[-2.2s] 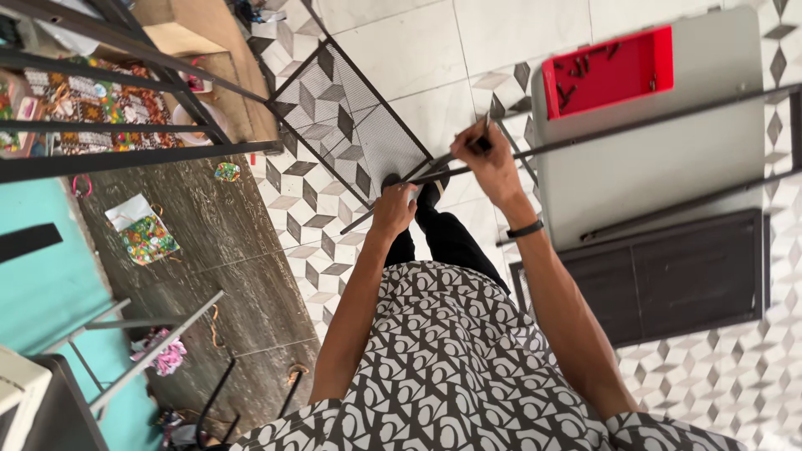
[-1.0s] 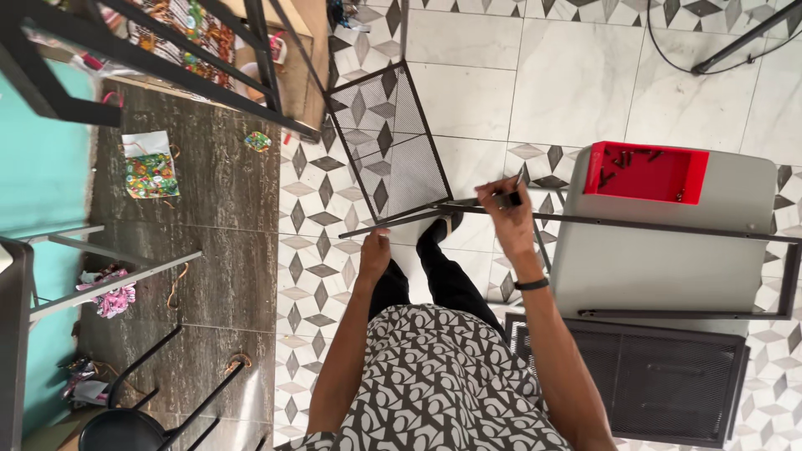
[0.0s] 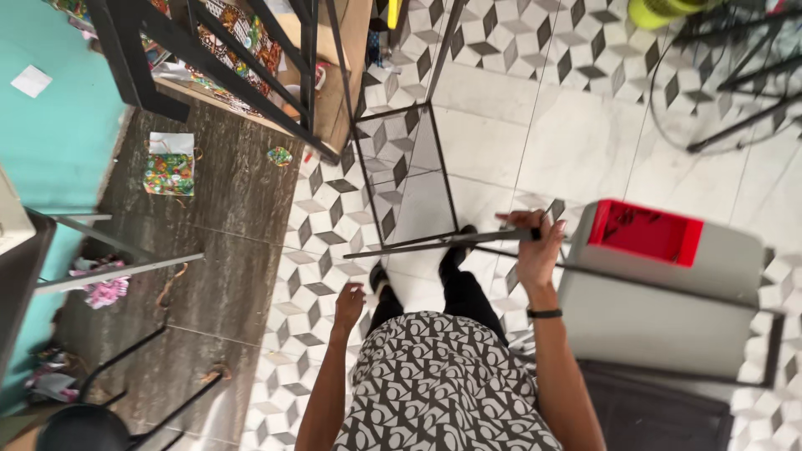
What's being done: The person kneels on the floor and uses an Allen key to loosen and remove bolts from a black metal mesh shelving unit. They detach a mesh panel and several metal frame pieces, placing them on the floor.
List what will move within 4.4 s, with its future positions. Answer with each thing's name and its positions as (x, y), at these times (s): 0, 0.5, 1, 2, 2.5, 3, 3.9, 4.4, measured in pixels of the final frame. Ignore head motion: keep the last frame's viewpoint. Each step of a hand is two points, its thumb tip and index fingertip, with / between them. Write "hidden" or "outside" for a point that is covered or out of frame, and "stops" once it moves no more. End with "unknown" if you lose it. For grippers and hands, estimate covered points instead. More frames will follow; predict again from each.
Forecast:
black U-shaped metal frame: (367, 53) (367, 53) (367, 53) outside outside outside outside (655, 5)
black metal leg post: (495, 236) (544, 244) (553, 242) (561, 265) stops
small Allen key: (537, 197) (545, 207) (533, 205) (521, 183) (571, 29) hidden hidden (637, 64)
left hand: (362, 283)/(364, 277) (417, 208)/(420, 203) (383, 5)/outside outside (389, 24)/(375, 13) (381, 29)/(367, 15) (380, 13)/(379, 4) outside
right hand: (566, 221)/(531, 224) (540, 210)/(532, 223) (524, 212)/(522, 226) (511, 190)/(510, 203) (550, 26)/(570, 8) outside (574, 20)/(584, 44) (620, 38)/(611, 77)

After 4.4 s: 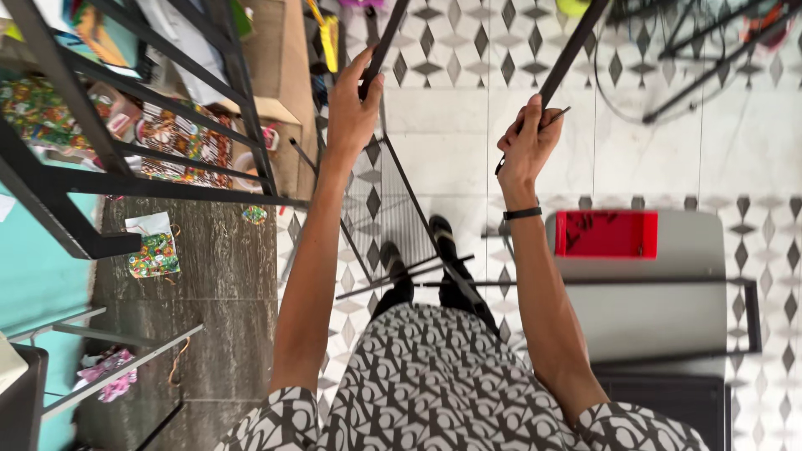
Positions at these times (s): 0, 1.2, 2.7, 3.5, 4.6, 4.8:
black U-shaped metal frame: (570, 53) (617, 189) (701, 398) (691, 377) (664, 350) (661, 348)
black metal leg post: (464, 288) (423, 232) (457, 228) (487, 244) (449, 223) (452, 220)
small Allen key: (559, 114) (581, 226) (631, 415) (592, 385) (576, 365) (575, 361)
left hand: (383, 74)/(373, 44) (441, 239)/(430, 248) (458, 187)/(450, 201) (485, 201)/(471, 216) (412, 176)/(404, 199) (419, 175)/(408, 197)
right hand: (540, 96)/(541, 125) (582, 206)/(565, 214) (641, 404)/(624, 395) (594, 371)/(577, 374) (559, 349)/(561, 362) (555, 349)/(559, 360)

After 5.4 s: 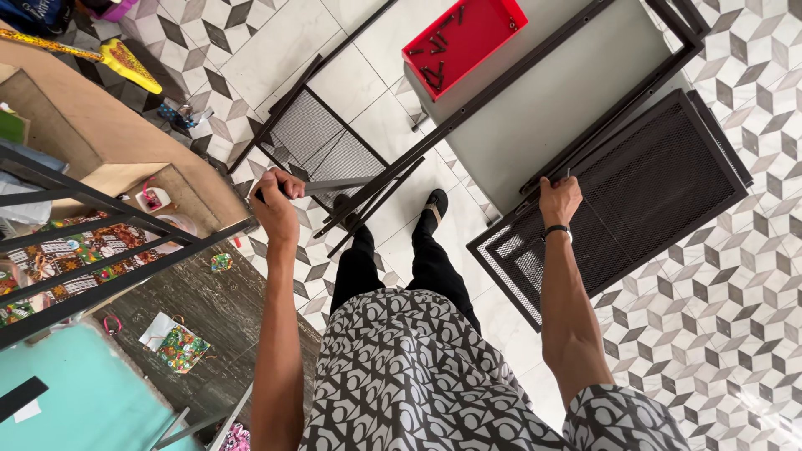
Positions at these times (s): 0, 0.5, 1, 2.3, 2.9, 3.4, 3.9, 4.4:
black mesh shelf panel: (323, 148) (323, 148) (323, 148) (323, 148) (323, 148) (323, 148) (323, 148) (329, 166)
black metal leg post: (323, 185) (324, 186) (325, 182) (273, 218) (246, 228) (249, 247) (244, 225) (318, 206)
small Allen key: (568, 173) hidden hidden (401, 224) (415, 260) (409, 262) (404, 225) hidden
left hand: (270, 173)/(288, 193) (275, 171)/(292, 193) (304, 153)/(310, 184) (262, 184)/(263, 213) (218, 191)/(226, 218) (195, 217)/(213, 234) (219, 210)/(230, 214) (298, 193)/(285, 186)
right hand: (543, 176)/(559, 187) (511, 174)/(517, 181) (398, 196)/(408, 196) (389, 238)/(403, 237) (400, 267)/(411, 275) (398, 269)/(411, 276) (394, 233)/(401, 238) (391, 186)/(400, 190)

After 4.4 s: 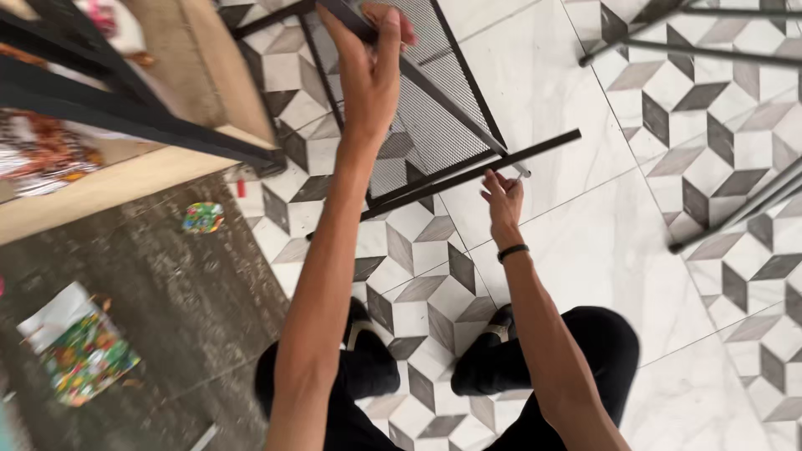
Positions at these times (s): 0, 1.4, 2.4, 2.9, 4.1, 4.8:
black mesh shelf panel: (414, 94) (389, 108) (418, 106) (419, 119) (421, 151) (413, 154)
black metal leg post: (420, 78) (452, 208) (532, 205) (595, 157) (479, 229) (479, 229)
black metal leg post: (449, 183) (391, 195) (350, 198) (328, 200) (355, 225) (372, 172)
small Allen key: hidden hidden (628, 77) (705, 61) (402, 223) (377, 245)
left hand: (394, 13)/outside (483, 77)/outside unknown
right hand: (491, 172)/(503, 183) (405, 177)/(432, 179) (578, 72)/(585, 84) (673, 40)/(664, 54) (410, 226)/(404, 235) (384, 245)/(377, 251)

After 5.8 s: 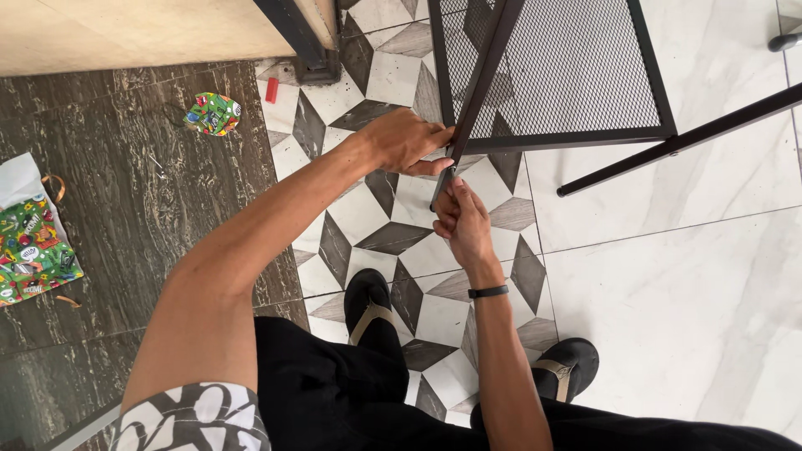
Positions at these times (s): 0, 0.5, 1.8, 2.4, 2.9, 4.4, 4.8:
left hand: (450, 163)/(459, 131) (452, 163)/(455, 137) (453, 165)/(455, 138) (456, 162)/(448, 151) (455, 159)/(451, 149) (458, 113)/(459, 141) (455, 110)/(457, 141)
right hand: (460, 179)/(454, 200) (457, 175)/(448, 196) (457, 171)/(453, 195) (458, 179)/(450, 195) (451, 177)/(451, 207) (460, 174)/(447, 186) (456, 179)/(442, 187)

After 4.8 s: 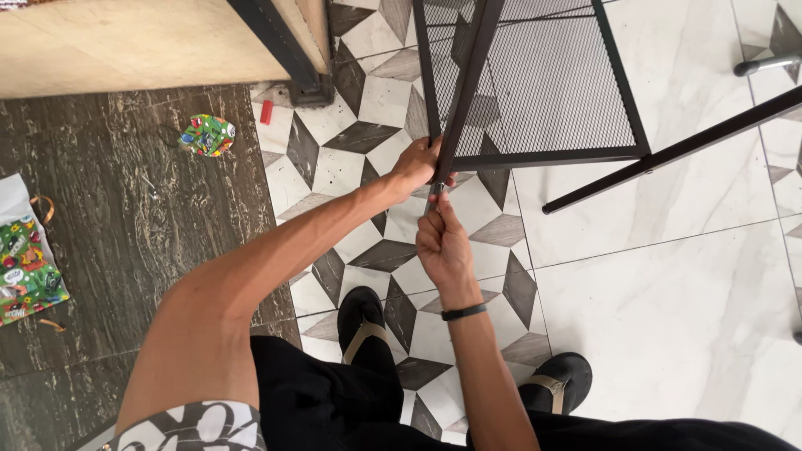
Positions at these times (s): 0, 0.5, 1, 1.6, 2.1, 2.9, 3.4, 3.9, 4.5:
black metal leg post: (467, 85) (469, 85) (465, 85) (486, 86) (475, 82) (481, 82) (480, 85) (484, 83) (497, 87)
small Allen key: (441, 189) (445, 189) (439, 189) (442, 190) (440, 193) (442, 195) (458, 188) (463, 191) (465, 189)
left hand: (444, 129)/(446, 158) (443, 129)/(447, 154) (443, 130)/(449, 152) (448, 141)/(449, 152) (441, 144)/(444, 154) (443, 145)/(447, 152) (443, 144)/(447, 158) (445, 141)/(450, 168) (448, 144)/(455, 172)
right hand: (447, 195)/(434, 203) (453, 195)/(440, 224) (436, 197)/(439, 219) (449, 194)/(438, 217) (436, 198)/(446, 223) (451, 205)/(438, 209) (462, 195)/(452, 191) (465, 194)/(458, 192) (469, 193)/(461, 189)

